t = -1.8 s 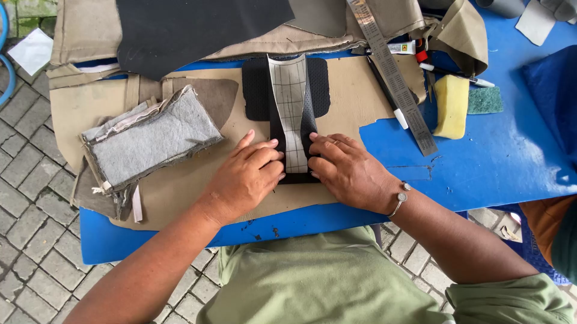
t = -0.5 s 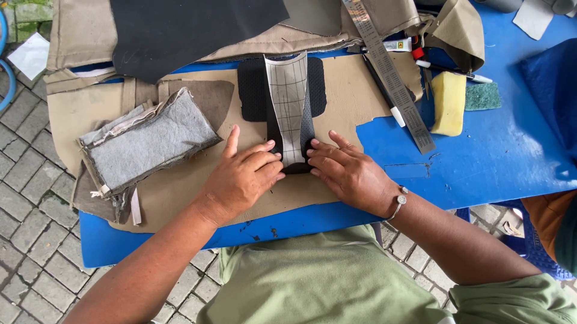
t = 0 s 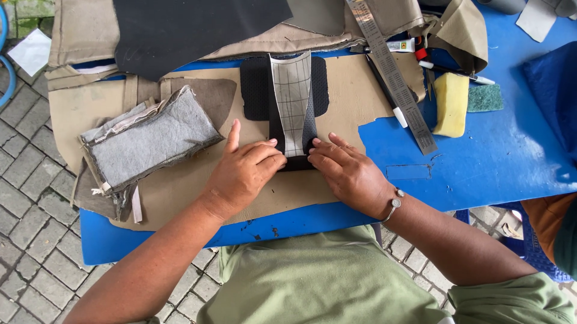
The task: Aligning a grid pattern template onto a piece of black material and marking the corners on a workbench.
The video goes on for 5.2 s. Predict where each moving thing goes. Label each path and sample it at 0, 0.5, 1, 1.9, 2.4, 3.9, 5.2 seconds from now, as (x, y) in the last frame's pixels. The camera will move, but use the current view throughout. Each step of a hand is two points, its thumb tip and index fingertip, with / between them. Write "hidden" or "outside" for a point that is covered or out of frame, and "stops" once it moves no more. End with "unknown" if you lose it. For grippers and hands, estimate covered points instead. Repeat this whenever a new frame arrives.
left hand: (282, 165)/(282, 158) (278, 165)/(277, 161) (280, 164)/(280, 158) (282, 165)/(282, 156) (282, 161)/(279, 155) (284, 148)/(280, 139) (280, 143)/(271, 127)
right hand: (313, 163)/(309, 156) (313, 163)/(306, 162) (309, 162)/(303, 154) (307, 166)/(307, 152) (305, 162)/(309, 155) (311, 144)/(307, 138) (304, 137)/(307, 117)

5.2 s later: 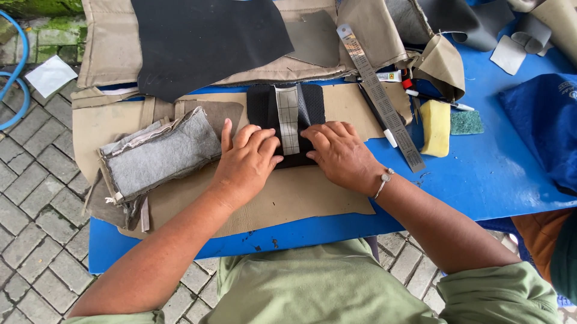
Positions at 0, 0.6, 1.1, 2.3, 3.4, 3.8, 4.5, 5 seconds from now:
left hand: (282, 159)/(274, 144) (280, 158)/(273, 142) (284, 158)/(279, 152) (286, 162)/(279, 153) (283, 148)/(275, 139) (281, 148)/(273, 139) (281, 145)/(275, 139) (282, 139)/(272, 135)
right hand: (304, 154)/(307, 135) (306, 155)/(305, 137) (308, 155)/(309, 149) (305, 160)/(310, 151) (307, 144)/(305, 137) (305, 145)/(307, 135) (303, 140)/(309, 133) (307, 137)/(305, 125)

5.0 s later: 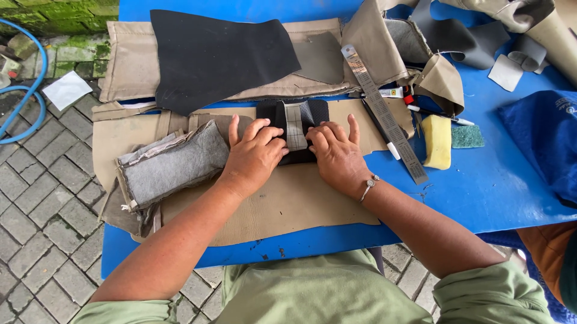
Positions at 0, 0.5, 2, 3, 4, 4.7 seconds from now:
left hand: (288, 150)/(279, 146) (292, 154)/(280, 148) (290, 151)/(279, 149) (289, 139)/(282, 136) (290, 127)/(281, 125) (291, 142)/(282, 129)
right hand: (312, 148)/(310, 138) (310, 143)/(311, 141) (307, 157)/(309, 141) (308, 141)/(309, 131) (308, 133)/(310, 130) (308, 131)/(309, 128)

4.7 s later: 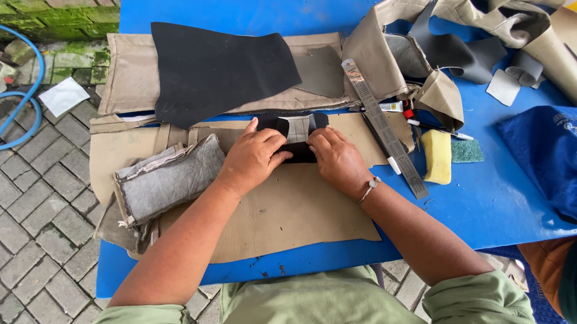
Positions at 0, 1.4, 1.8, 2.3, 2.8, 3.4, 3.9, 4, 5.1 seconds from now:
left hand: (291, 156)/(283, 144) (292, 152)/(283, 136) (289, 143)/(281, 136) (289, 142)/(278, 138) (287, 143)/(278, 134) (287, 143)/(277, 136) (285, 144)/(277, 137) (285, 145)/(276, 136) (281, 141)/(278, 131)
right hand: (308, 146)/(309, 143) (311, 143)/(310, 137) (308, 148)/(309, 135) (309, 145)/(311, 135) (308, 139)/(308, 127) (306, 139)/(309, 129) (304, 140)/(310, 131) (305, 140)/(311, 131) (309, 126)/(310, 121)

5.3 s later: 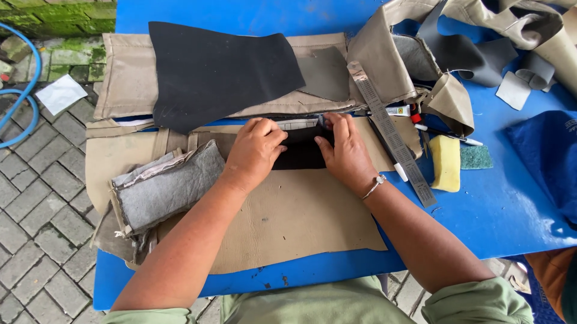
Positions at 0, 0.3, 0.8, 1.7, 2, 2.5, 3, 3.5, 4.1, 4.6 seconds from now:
black leather piece with white grid backing: (301, 136) (300, 136) (299, 131) (298, 143) (300, 141) (297, 144) (297, 184) (302, 145) (301, 135) (300, 132)
left hand: (286, 148)/(282, 139) (286, 145)/(284, 135) (284, 129)/(284, 119) (284, 143)/(286, 130) (283, 152)/(284, 135) (282, 153)/(279, 144) (289, 150)/(283, 143) (267, 139)/(267, 120) (282, 187)/(280, 187) (278, 183)/(278, 182)
right hand: (317, 138)/(326, 117) (310, 143)/(315, 119) (312, 130)/(314, 119) (312, 136)/(309, 128) (313, 148)/(313, 132) (312, 151)/(311, 138) (313, 152)/(312, 138) (332, 137)/(326, 124) (320, 189)/(320, 184) (321, 181)/(320, 181)

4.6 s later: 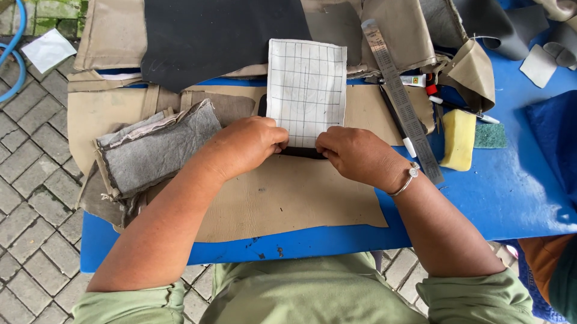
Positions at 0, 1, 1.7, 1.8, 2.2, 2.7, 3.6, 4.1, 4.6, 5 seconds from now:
left hand: (278, 151)/(278, 150) (282, 150)/(277, 143) (280, 137)/(280, 137) (280, 137)/(278, 141) (284, 134)/(279, 133) (283, 130)/(280, 127) (285, 128)/(286, 124) (278, 137)/(281, 138) (280, 131)/(286, 120) (282, 132)/(277, 129)
right hand: (325, 152)/(323, 151) (323, 142)/(325, 141) (316, 149)/(324, 140) (319, 148)/(325, 140) (321, 137)/(326, 138) (321, 133)/(326, 132) (327, 126)/(328, 126) (325, 137)/(327, 139) (326, 133)/(329, 141) (324, 131)/(330, 136)

